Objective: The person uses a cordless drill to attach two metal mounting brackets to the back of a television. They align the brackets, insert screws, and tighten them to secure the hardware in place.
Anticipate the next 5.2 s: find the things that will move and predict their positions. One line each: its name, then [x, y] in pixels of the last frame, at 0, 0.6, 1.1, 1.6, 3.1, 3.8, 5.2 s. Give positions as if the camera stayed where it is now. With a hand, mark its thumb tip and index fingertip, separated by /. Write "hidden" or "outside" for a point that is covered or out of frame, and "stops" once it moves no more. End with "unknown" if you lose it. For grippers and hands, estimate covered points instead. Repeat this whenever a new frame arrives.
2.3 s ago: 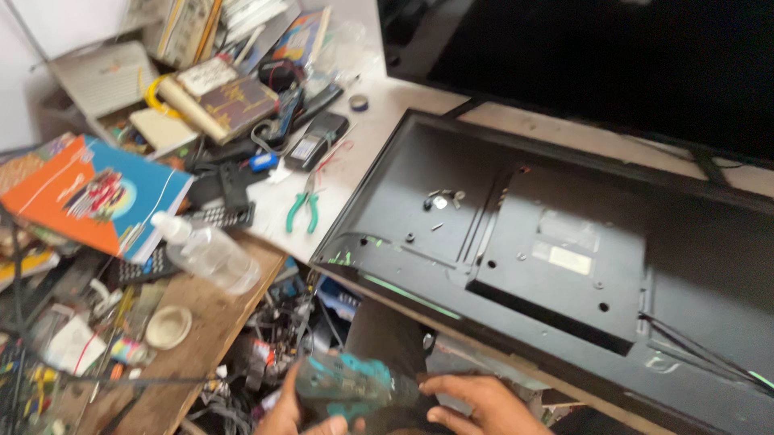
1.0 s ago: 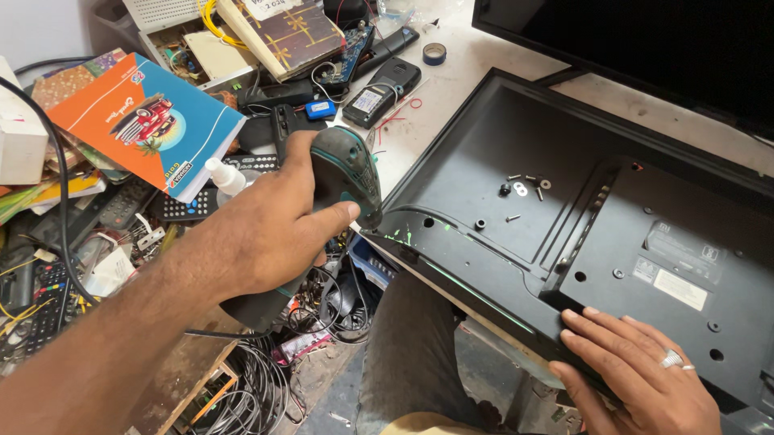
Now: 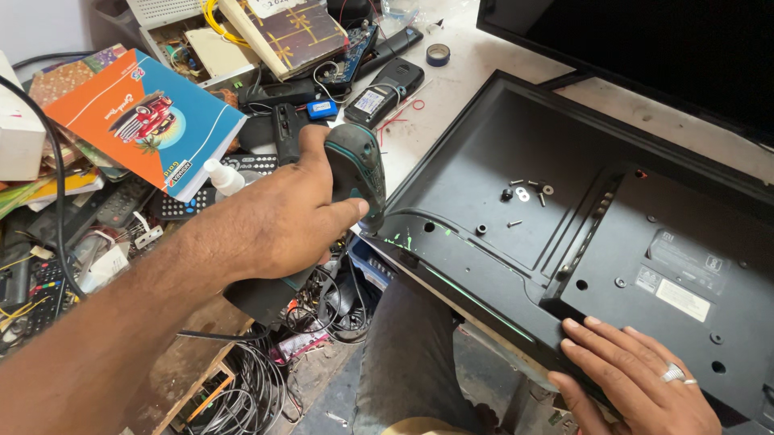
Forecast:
teal cordless drill: [345, 193] [352, 192] [317, 192] [307, 241] [327, 241] [349, 204] [441, 171]
left hand: [357, 206]/[305, 144] [362, 209]/[317, 158] [345, 206]/[307, 152] [314, 270]/[264, 186] [326, 279]/[302, 183] [345, 256]/[335, 175] [440, 204]/[394, 103]
right hand: [556, 375]/[569, 349] [553, 376]/[567, 351] [587, 249]/[586, 233] [525, 205]/[524, 193] [504, 213]/[502, 197] [472, 241]/[481, 230] [461, 234]/[441, 203]

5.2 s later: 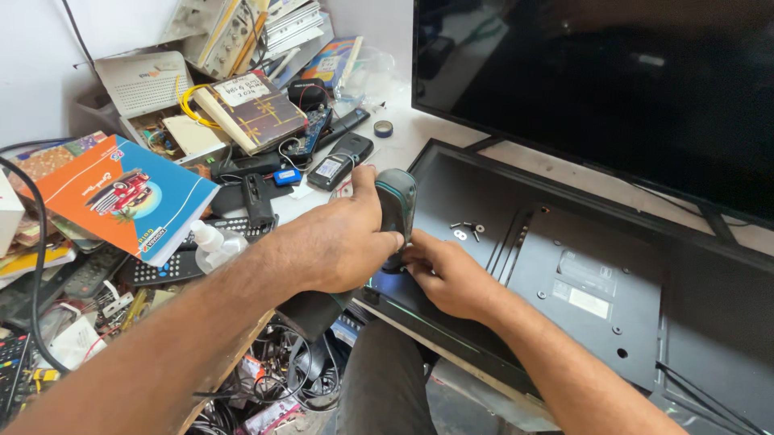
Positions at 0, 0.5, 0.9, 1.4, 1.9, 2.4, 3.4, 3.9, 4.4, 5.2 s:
teal cordless drill: [389, 217] [389, 215] [376, 213] [321, 207] [434, 329] [698, 426] outside outside outside outside
left hand: [389, 241]/[347, 168] [390, 238]/[349, 162] [387, 241]/[340, 168] [351, 256]/[317, 156] [430, 336]/[425, 317] outside/[706, 347] outside outside outside outside
right hand: [413, 269]/[393, 244] [406, 273]/[394, 253] [407, 274]/[389, 251] [502, 205]/[495, 187] outside/[702, 418] outside outside outside outside outside

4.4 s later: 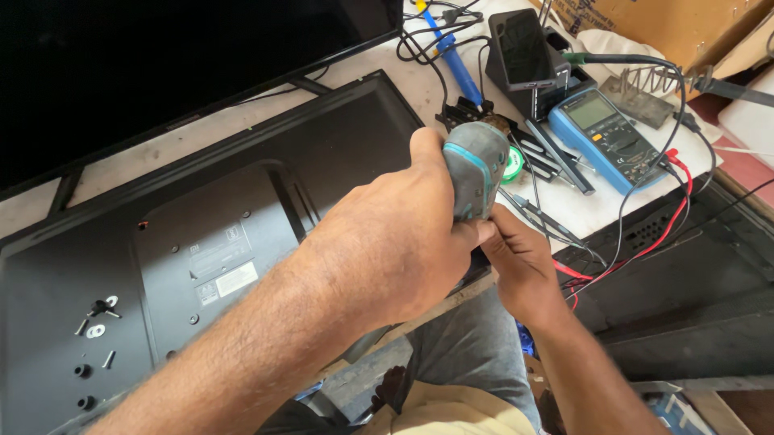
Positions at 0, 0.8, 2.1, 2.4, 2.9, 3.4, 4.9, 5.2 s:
teal cordless drill: [474, 173] [557, 124] [562, 183] [561, 183] [562, 183] [563, 153] [213, 266] [211, 264]
left hand: [478, 229]/[420, 144] [539, 210]/[468, 121] [556, 239]/[507, 176] [556, 236]/[508, 182] [559, 234]/[510, 185] [561, 225]/[504, 148] [233, 304]/[166, 245] [221, 312]/[163, 246]
right hand: [483, 227]/[457, 214] [545, 199]/[514, 173] [545, 239]/[522, 215] [547, 240]/[521, 217] [545, 244]/[523, 217] [545, 233]/[523, 214] [271, 294]/[247, 271] [272, 293]/[247, 272]

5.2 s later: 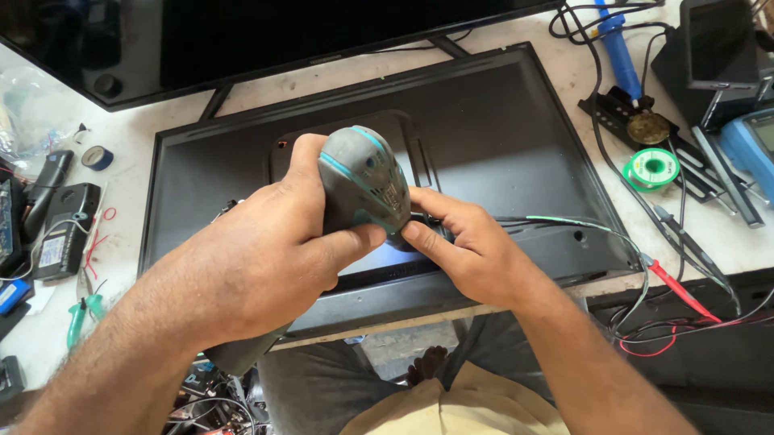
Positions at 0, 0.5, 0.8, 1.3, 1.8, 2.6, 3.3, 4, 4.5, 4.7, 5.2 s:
teal cordless drill: [360, 187] [359, 185] [359, 183] [359, 181] [361, 184] [293, 149] [209, 209] stops
left hand: [371, 230]/[324, 159] [374, 228]/[315, 152] [370, 228]/[313, 157] [380, 225]/[319, 164] [372, 230]/[316, 165] [308, 217]/[267, 119] [200, 272]/[159, 220] [210, 269]/[145, 232] stops
right hand: [403, 230]/[380, 206] [403, 230]/[381, 200] [404, 230]/[382, 200] [405, 231]/[384, 202] [405, 232]/[385, 202] [372, 211]/[350, 164] [275, 251]/[247, 217] stops

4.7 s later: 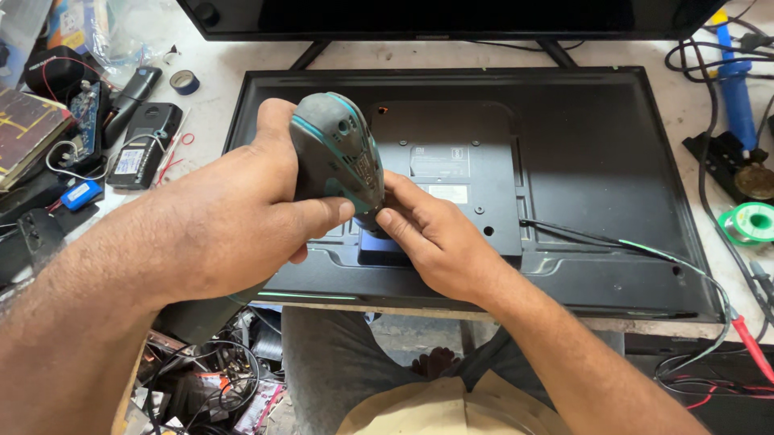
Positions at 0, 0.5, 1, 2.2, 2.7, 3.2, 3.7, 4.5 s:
teal cordless drill: [335, 157] [338, 157] [338, 157] [362, 33] [368, 33] stops
left hand: [338, 212]/[278, 160] [340, 210]/[283, 158] [339, 213]/[281, 156] [377, 42]/outside [375, 48]/outside [375, 50]/outside [376, 48]/outside [376, 51]/[348, 37]
right hand: [381, 215]/[361, 172] [380, 215]/[360, 174] [381, 215]/[361, 173] [390, 78]/[377, 43] [393, 84]/[379, 52] stops

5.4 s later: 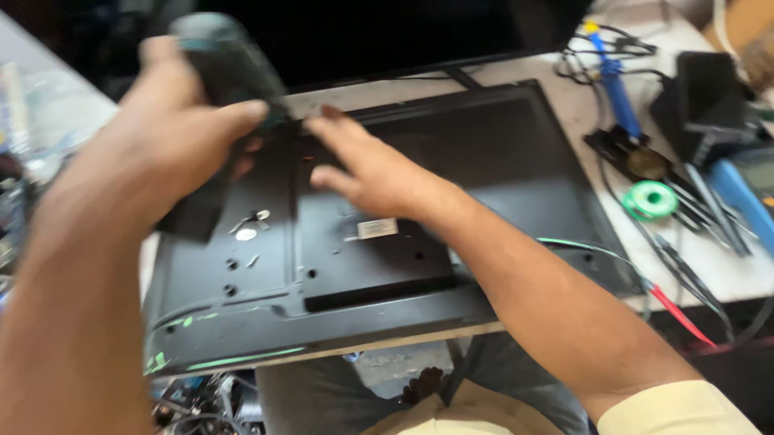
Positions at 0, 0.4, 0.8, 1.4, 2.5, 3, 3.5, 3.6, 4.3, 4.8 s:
teal cordless drill: [224, 91] [327, 278] [343, 285] [341, 289] [352, 305] [348, 307] [350, 301] [351, 299] [355, 292] [358, 294]
green solder wire spool: [651, 199] [651, 199] [651, 199] [644, 196] [647, 59] [660, 60] stops
round brown flux tin: [647, 163] [647, 163] [647, 163] [656, 188] hidden hidden [669, 45] stops
black smartphone: [711, 93] [711, 93] [711, 93] [711, 93] [711, 93] [711, 93] [711, 93] [711, 93] [718, 58] [727, 84]
left hand: [259, 109]/[197, 67] [307, 318]/[300, 228] [323, 329]/[314, 244] [310, 306]/[308, 245] [319, 324]/[315, 259] [319, 322]/[314, 260] [322, 316]/[321, 255] [322, 315]/[322, 255] [321, 307]/[320, 251] [335, 339]/[324, 246]
right hand: [314, 175]/[308, 116] [619, 202]/[620, 176] [679, 182]/[696, 176] [643, 199]/[668, 180] [627, 54]/[659, 30] [646, 55]/[679, 43] unknown

